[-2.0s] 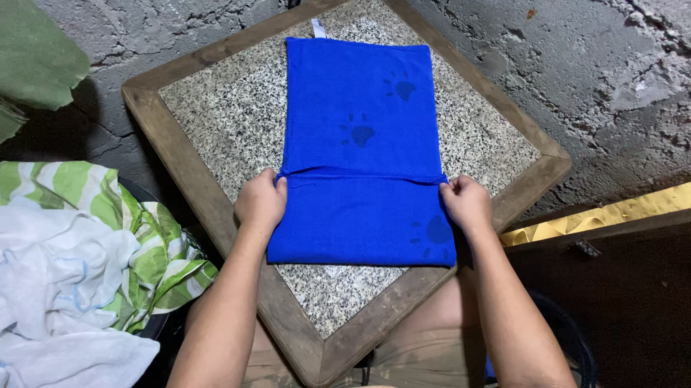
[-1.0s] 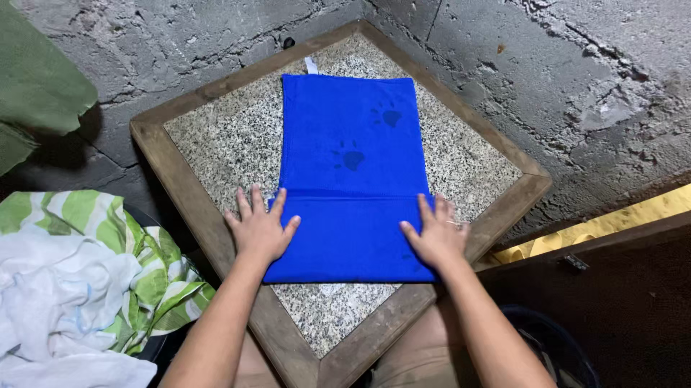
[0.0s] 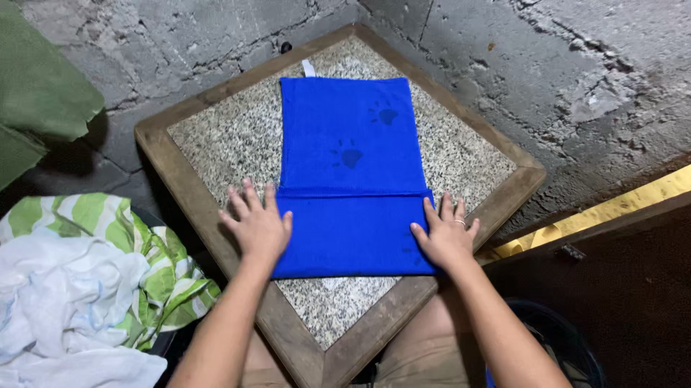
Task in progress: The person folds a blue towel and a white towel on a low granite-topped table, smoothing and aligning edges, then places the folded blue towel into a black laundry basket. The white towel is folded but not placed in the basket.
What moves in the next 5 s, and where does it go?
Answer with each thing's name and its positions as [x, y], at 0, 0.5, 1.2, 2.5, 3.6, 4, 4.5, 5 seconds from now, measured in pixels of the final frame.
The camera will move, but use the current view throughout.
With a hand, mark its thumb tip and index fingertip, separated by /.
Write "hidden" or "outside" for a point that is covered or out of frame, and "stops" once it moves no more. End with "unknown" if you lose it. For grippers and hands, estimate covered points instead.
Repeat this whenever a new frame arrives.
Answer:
blue paw-print towel: [352, 180] [356, 187] [358, 183] [353, 222] [352, 180] [352, 177] stops
left hand: [294, 213]/[271, 183] [346, 235]/[336, 201] [279, 277]/[268, 243] [266, 353]/[270, 336] [289, 190]/[280, 181] [286, 178]/[277, 172] [287, 170]/[277, 163] [292, 176]/[269, 161]
right hand: [411, 227]/[428, 197] [374, 237]/[387, 202] [457, 278]/[458, 236] [476, 334]/[468, 321] [430, 191]/[432, 191] [430, 183]/[430, 185] [424, 171]/[428, 175] [421, 172]/[433, 166]

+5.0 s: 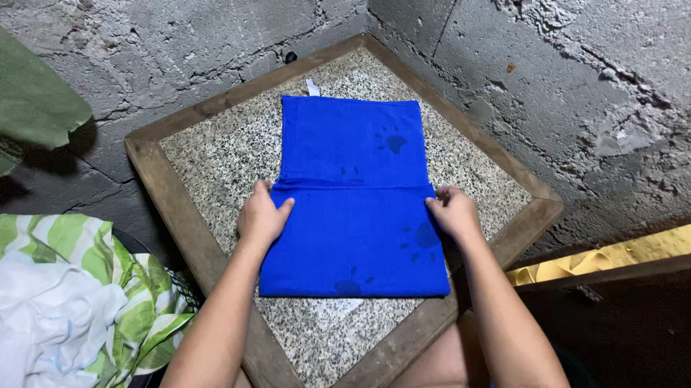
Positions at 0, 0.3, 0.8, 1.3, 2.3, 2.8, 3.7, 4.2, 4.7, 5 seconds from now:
blue paw-print towel: [354, 199] [354, 201] [353, 201] [353, 201] [358, 205] [349, 206] [359, 196] [362, 208] [357, 245] [351, 248]
left hand: [288, 201]/[264, 184] [356, 241]/[348, 206] [305, 258]/[289, 219] [350, 226]/[345, 192] [312, 312]/[304, 271] [297, 142]/[265, 130] [316, 106]/[315, 89] [287, 163]/[281, 152] [263, 283]/[276, 268] [252, 284]/[260, 269]
right hand: [427, 199]/[439, 192] [364, 244]/[365, 218] [421, 275]/[441, 239] [348, 223]/[350, 192] [422, 312]/[421, 277] [416, 151]/[434, 139] [426, 107]/[426, 102] [478, 162]/[479, 151] [453, 283]/[448, 275] [447, 299]/[441, 289]

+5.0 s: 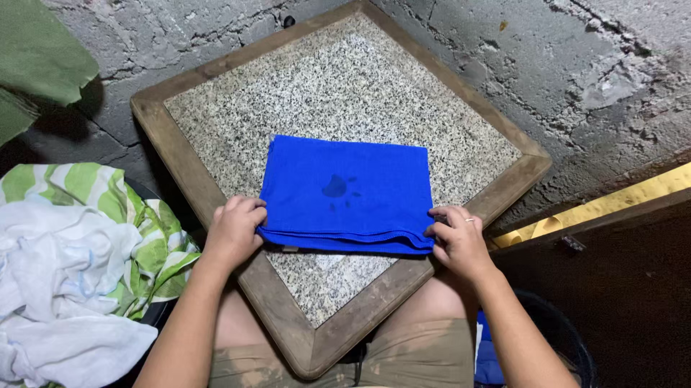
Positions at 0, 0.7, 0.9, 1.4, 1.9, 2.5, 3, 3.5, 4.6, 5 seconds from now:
blue paw-print towel: [347, 195] [344, 197] [344, 197] [345, 199] [345, 199] [352, 204] [344, 203] [344, 203] [347, 210] [344, 125]
left hand: [256, 232]/[263, 217] [312, 241]/[311, 228] [302, 238]/[302, 232] [284, 179]/[262, 172] [265, 164]/[258, 177] [282, 144]/[272, 148] [353, 188]/[346, 154] [323, 172]/[298, 139] [293, 160]/[289, 153] [256, 118]/[261, 94]
right hand: [436, 245]/[431, 234] [403, 249]/[403, 242] [406, 256]/[406, 249] [402, 205]/[415, 192] [418, 185]/[428, 182] [419, 158]/[426, 160] [352, 181]/[362, 153] [375, 198]/[393, 163] [409, 175]/[410, 164] [435, 112]/[442, 100]

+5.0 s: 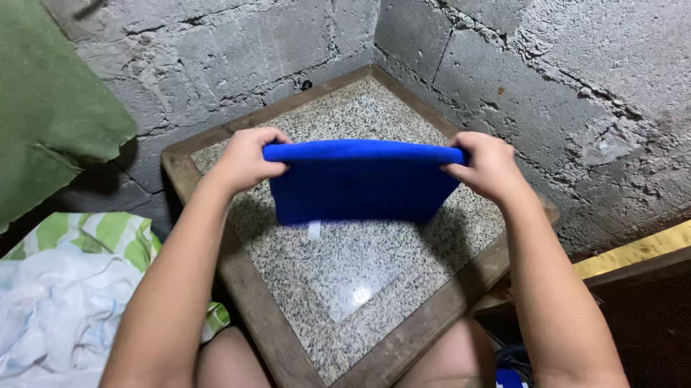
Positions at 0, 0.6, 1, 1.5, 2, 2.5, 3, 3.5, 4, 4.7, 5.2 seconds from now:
blue paw-print towel: [363, 181] [357, 260] [358, 247] [355, 260] [353, 260] [358, 273] [364, 268] [364, 267] [372, 269] [372, 275] [379, 288]
left hand: [282, 172]/[287, 151] [306, 296]/[298, 271] [343, 264]/[336, 230] [360, 234]/[356, 206] [314, 224]/[300, 194] [306, 286]/[286, 259] [311, 313]/[298, 284] [314, 318]/[314, 290] [356, 366]/[361, 319] [343, 327]/[356, 313] [322, 377]/[338, 318]
right hand: [448, 168]/[454, 158] [416, 298]/[424, 279] [386, 271]/[399, 234] [357, 228]/[364, 201] [404, 232]/[438, 205] [376, 262]/[370, 231] [395, 360]/[398, 315] [407, 349]/[402, 323] [426, 337]/[419, 315] [414, 345]/[419, 326] [441, 329]/[438, 313]

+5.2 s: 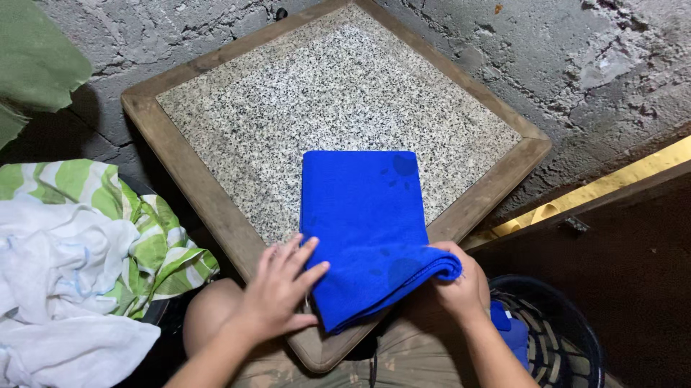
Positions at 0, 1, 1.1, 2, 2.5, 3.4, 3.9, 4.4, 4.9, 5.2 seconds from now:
blue paw-print towel: [365, 232] [355, 222] [355, 222] [351, 230] [352, 237] [359, 255] [358, 256] [357, 222] [355, 218] [352, 218]
left hand: [312, 320]/[325, 262] [360, 276]/[352, 226] [339, 276]/[339, 237] [339, 295]/[331, 289] [283, 274]/[273, 241] [312, 325]/[313, 298] [324, 319]/[323, 296] [313, 203]/[306, 202] [311, 209]/[295, 196] [300, 191]/[290, 197]
right hand: [428, 266]/[424, 251] [410, 245]/[411, 237] [411, 250]/[411, 240] [396, 268]/[397, 252] [404, 304]/[401, 285] [424, 305]/[421, 288] [428, 304]/[426, 284] [397, 188]/[393, 185] [393, 191]/[397, 176] [392, 190]/[399, 182]

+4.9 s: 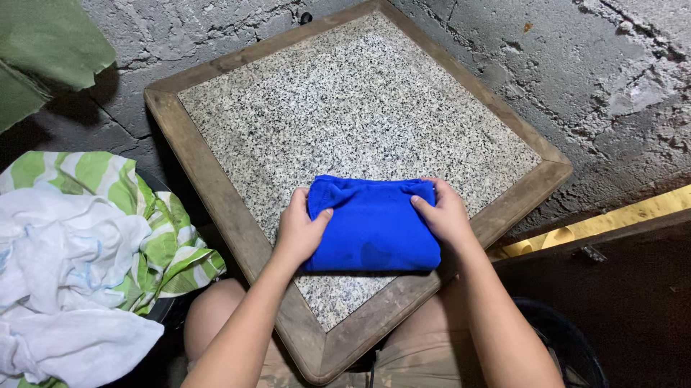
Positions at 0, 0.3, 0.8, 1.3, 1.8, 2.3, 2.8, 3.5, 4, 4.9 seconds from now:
left hand: [329, 211]/[314, 196] [319, 192]/[308, 197] [322, 195]/[313, 197] [315, 202]/[302, 213] [300, 213]/[287, 206] [382, 228]/[383, 186] [343, 205]/[334, 167] [377, 236]/[373, 194] [379, 236]/[369, 190] [378, 233]/[367, 188]
right hand: [413, 200]/[418, 184] [412, 198]/[419, 190] [411, 198]/[420, 192] [411, 197]/[420, 190] [412, 198]/[420, 190] [413, 198]/[435, 168] [387, 210]/[414, 175] [390, 248]/[413, 203] [386, 205]/[406, 179] [402, 221]/[412, 193]

